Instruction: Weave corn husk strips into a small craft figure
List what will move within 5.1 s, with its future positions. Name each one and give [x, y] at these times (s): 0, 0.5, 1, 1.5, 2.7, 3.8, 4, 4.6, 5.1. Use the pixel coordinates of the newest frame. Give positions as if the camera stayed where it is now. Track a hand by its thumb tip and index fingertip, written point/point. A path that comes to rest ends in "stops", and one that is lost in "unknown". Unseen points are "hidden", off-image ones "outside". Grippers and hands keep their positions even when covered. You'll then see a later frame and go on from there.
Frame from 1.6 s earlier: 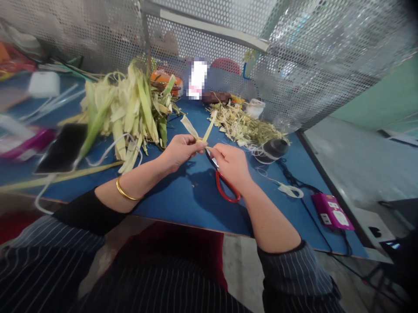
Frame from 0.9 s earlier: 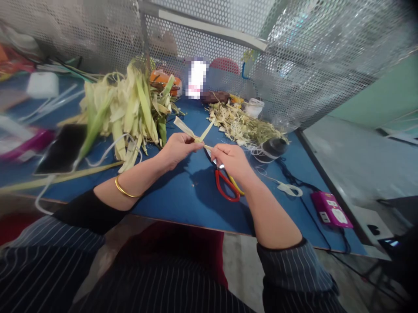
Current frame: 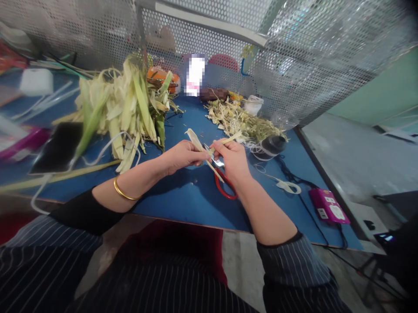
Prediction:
woven corn husk strip figure: [208, 154] [207, 159] [211, 162] [203, 145] [204, 139] [202, 146] [204, 147] [205, 149] [205, 152]
left hand: [213, 158]/[205, 164] [213, 160]/[207, 167] [217, 168]/[210, 176] [205, 136]/[210, 151] [208, 144]/[210, 140] [209, 143]/[205, 148] [210, 146]/[204, 153] [209, 145]/[208, 154] [211, 151]/[212, 153]
right hand: [213, 142]/[212, 148] [219, 137]/[218, 137] [206, 148]/[210, 155] [220, 138]/[218, 144] [225, 137]/[227, 137] [214, 140]/[214, 144] [215, 140]/[216, 146] [222, 136]/[219, 141] [222, 137]/[220, 138]

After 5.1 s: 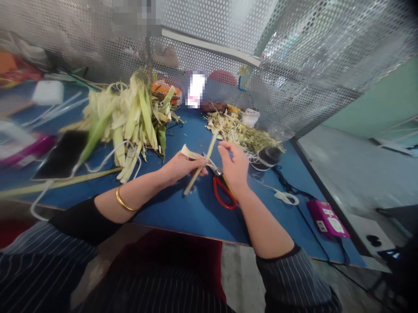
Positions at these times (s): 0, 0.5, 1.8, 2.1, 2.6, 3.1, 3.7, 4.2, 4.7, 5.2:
woven corn husk strip figure: [204, 161] [207, 145] [204, 156] [205, 157] [197, 149] [203, 173] [197, 157] [198, 154] [200, 156] [201, 157]
left hand: [210, 161]/[210, 163] [205, 153]/[210, 144] [204, 158]/[208, 157] [206, 159]/[210, 159] [201, 150]/[202, 148] [213, 173]/[205, 182] [203, 155]/[204, 161] [205, 155]/[206, 155] [206, 160]/[211, 156] [206, 159]/[208, 156]
right hand: [220, 147]/[218, 148] [209, 153]/[207, 162] [207, 157]/[203, 160] [206, 157]/[204, 160] [204, 164]/[200, 162] [208, 157]/[207, 155] [205, 163]/[202, 164] [205, 162]/[202, 163] [199, 166]/[196, 168] [208, 155]/[210, 160]

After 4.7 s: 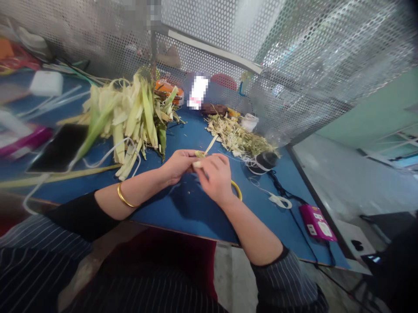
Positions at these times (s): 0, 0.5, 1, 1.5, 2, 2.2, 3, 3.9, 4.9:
left hand: [206, 162]/[211, 158] [207, 161]/[208, 157] [200, 155]/[197, 151] [208, 164]/[210, 164] [203, 153]/[202, 154] [202, 153]/[201, 154] [208, 158]/[208, 157] [208, 157]/[206, 161] [203, 164]/[205, 166]
right hand: [200, 167]/[196, 168] [208, 157]/[209, 161] [203, 168]/[195, 165] [212, 156]/[214, 164] [211, 158]/[212, 157] [204, 162]/[204, 157] [212, 154]/[215, 156] [212, 156]/[208, 154] [210, 159]/[207, 154]

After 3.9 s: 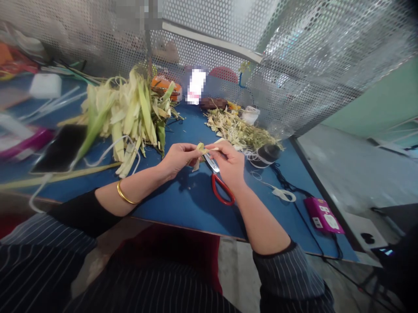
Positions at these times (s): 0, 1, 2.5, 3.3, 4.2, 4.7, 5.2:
woven corn husk strip figure: [201, 150] [204, 156] [205, 173] [201, 156] [199, 144] [200, 144] [202, 149]
left hand: [206, 152]/[205, 156] [202, 159]/[205, 161] [213, 180]/[202, 182] [208, 159]/[200, 165] [204, 147]/[206, 145] [203, 147]/[205, 145] [206, 152]/[203, 156]
right hand: [210, 151]/[207, 148] [209, 154]/[206, 149] [207, 154]/[207, 158] [218, 147]/[218, 146] [198, 163]/[195, 173] [202, 156]/[204, 159] [204, 156]/[203, 161]

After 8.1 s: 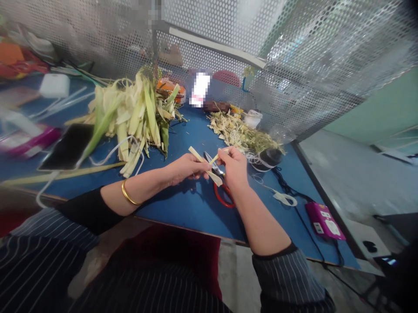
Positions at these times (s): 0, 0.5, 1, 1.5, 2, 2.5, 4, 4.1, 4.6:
woven corn husk strip figure: [208, 167] [209, 166] [205, 146] [204, 149] [205, 149] [204, 151] [207, 168] [206, 169] [210, 168]
left hand: [214, 167]/[210, 172] [214, 163]/[210, 171] [208, 152]/[209, 148] [208, 151]/[208, 147] [209, 151]/[209, 154] [208, 149]/[205, 158] [213, 172]/[212, 177] [212, 174]/[213, 177] [217, 173]/[202, 179]
right hand: [220, 149]/[222, 155] [223, 146]/[223, 152] [202, 161]/[203, 167] [200, 165]/[205, 173] [205, 159]/[207, 167] [207, 159]/[209, 171] [222, 147]/[223, 145] [216, 151]/[218, 145] [211, 156]/[213, 165]

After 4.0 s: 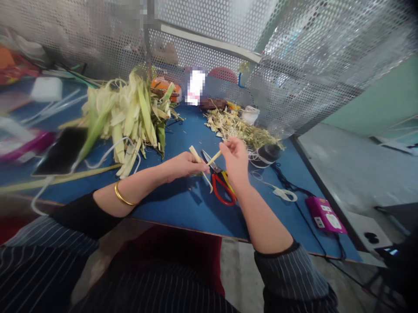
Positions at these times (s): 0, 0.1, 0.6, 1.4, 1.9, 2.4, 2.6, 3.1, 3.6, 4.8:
woven corn husk strip figure: [204, 166] [203, 168] [207, 166] [200, 151] [203, 161] [204, 164] [204, 168] [205, 171] [200, 146] [197, 145]
left hand: [210, 170]/[209, 175] [210, 172]/[210, 175] [214, 171]/[199, 178] [205, 152]/[201, 161] [208, 152]/[208, 167] [210, 168]/[205, 173] [211, 166]/[207, 175] [212, 174]/[203, 183] [204, 150]/[207, 145] [200, 145]/[200, 145]
right hand: [219, 144]/[220, 142] [213, 148]/[214, 143] [207, 153]/[210, 163] [201, 158]/[205, 168] [211, 147]/[210, 156] [209, 150]/[211, 157] [210, 150]/[214, 142] [205, 154]/[206, 159] [198, 160]/[198, 167] [200, 161]/[203, 169]

